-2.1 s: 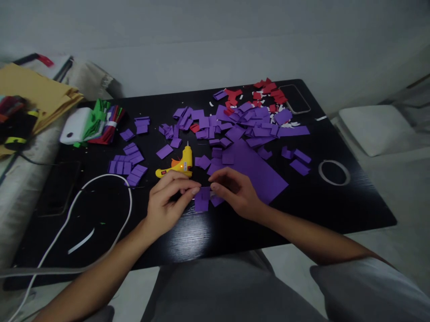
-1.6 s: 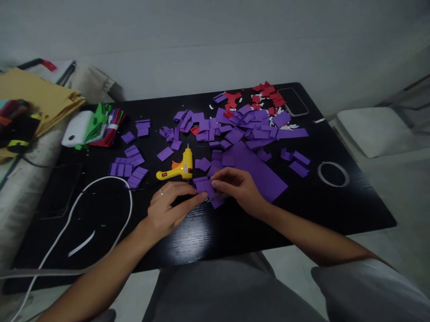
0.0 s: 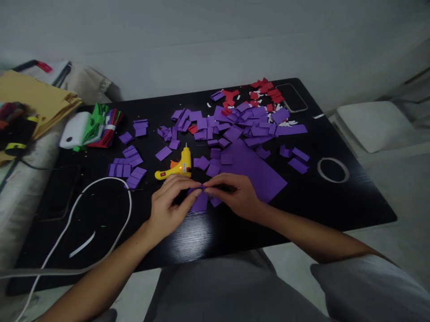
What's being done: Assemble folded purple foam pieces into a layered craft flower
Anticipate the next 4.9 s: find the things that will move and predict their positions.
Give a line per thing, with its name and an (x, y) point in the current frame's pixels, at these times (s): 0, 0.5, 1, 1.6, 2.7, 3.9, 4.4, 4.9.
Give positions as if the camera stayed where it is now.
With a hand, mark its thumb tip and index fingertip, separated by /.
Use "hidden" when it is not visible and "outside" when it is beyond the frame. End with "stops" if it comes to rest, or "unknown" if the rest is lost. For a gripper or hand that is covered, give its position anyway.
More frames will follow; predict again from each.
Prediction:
right hand: (204, 192)/(202, 188) (204, 192)/(204, 187) (205, 189)/(206, 189) (206, 190)/(207, 190) (204, 193)/(208, 194) (205, 193)/(206, 194) (207, 192)/(209, 194) (205, 197)/(207, 197)

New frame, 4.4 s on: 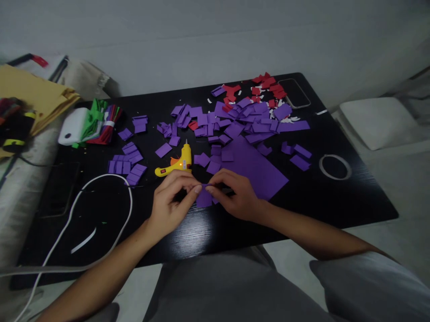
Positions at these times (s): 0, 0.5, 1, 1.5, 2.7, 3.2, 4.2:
long folded purple foam strip: (204, 195) (202, 202) (197, 204) (198, 203) (206, 198) (205, 200) (206, 204)
left hand: (199, 187)/(201, 187) (201, 188)/(201, 192) (198, 185)/(194, 193) (199, 186)/(196, 189) (200, 190)/(198, 188) (199, 190)/(196, 193) (202, 193)/(194, 200)
right hand: (207, 189)/(210, 191) (206, 194)/(208, 194) (211, 198)/(203, 184) (204, 190)/(203, 191) (203, 192)/(208, 188) (203, 194)/(207, 190) (206, 195)/(209, 193)

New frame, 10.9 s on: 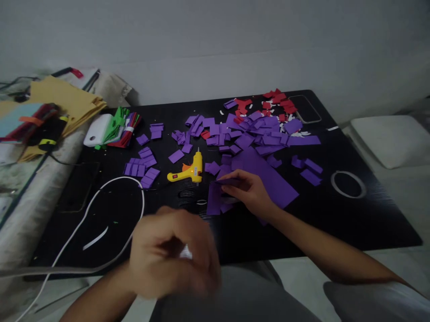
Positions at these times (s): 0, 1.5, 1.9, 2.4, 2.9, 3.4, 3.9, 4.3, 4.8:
long folded purple foam strip: (216, 192) (218, 189) (216, 188) (219, 184) (218, 184) (219, 182) (216, 194) (215, 194) (215, 190)
right hand: (221, 188)/(222, 182) (221, 189)/(223, 182) (220, 193)/(221, 183) (224, 182)/(227, 178) (232, 172)/(236, 169) (227, 182)/(231, 176) (224, 182)/(220, 179) (219, 196)/(218, 191) (223, 190)/(225, 192)

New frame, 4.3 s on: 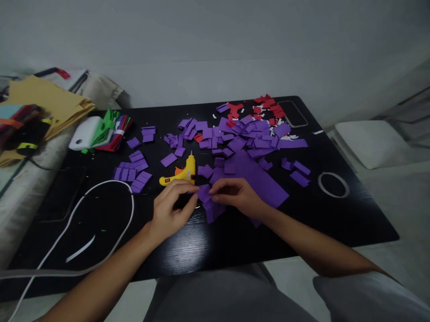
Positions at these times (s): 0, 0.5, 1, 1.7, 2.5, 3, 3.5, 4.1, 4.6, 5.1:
left hand: (196, 194)/(199, 190) (200, 202)/(198, 193) (206, 204)/(202, 197) (205, 202)/(203, 202) (205, 197)/(209, 186) (204, 199)/(207, 189) (204, 199)/(205, 189) (198, 198)/(207, 188) (204, 197)/(205, 187) (204, 197)/(197, 187)
right hand: (211, 199)/(211, 195) (216, 194)/(217, 196) (213, 195)/(213, 182) (214, 191)/(216, 191) (215, 191)/(209, 185) (211, 194)/(210, 187) (210, 195)/(209, 188) (212, 193)/(210, 190) (215, 190)/(212, 181) (215, 193)/(212, 185)

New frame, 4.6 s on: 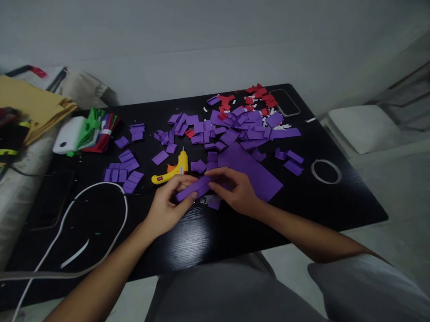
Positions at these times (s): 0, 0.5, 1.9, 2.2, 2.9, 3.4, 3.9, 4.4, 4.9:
long folded purple foam strip: (197, 187) (197, 189) (203, 188) (202, 188) (202, 185) (201, 180) (203, 205) (194, 210) (206, 203)
left hand: (197, 193)/(198, 183) (197, 193)/(189, 184) (197, 194)/(200, 188) (198, 194)/(200, 190) (193, 188)/(194, 184) (198, 194)/(198, 186) (200, 205)/(201, 204) (193, 198)/(192, 201) (186, 192)/(185, 195)
right hand: (209, 185)/(205, 176) (209, 188)/(204, 180) (207, 192)/(203, 187) (208, 190)/(204, 188) (207, 189)/(206, 184) (205, 192)/(203, 187) (206, 204)/(206, 205) (209, 200)/(212, 199) (208, 190)/(212, 192)

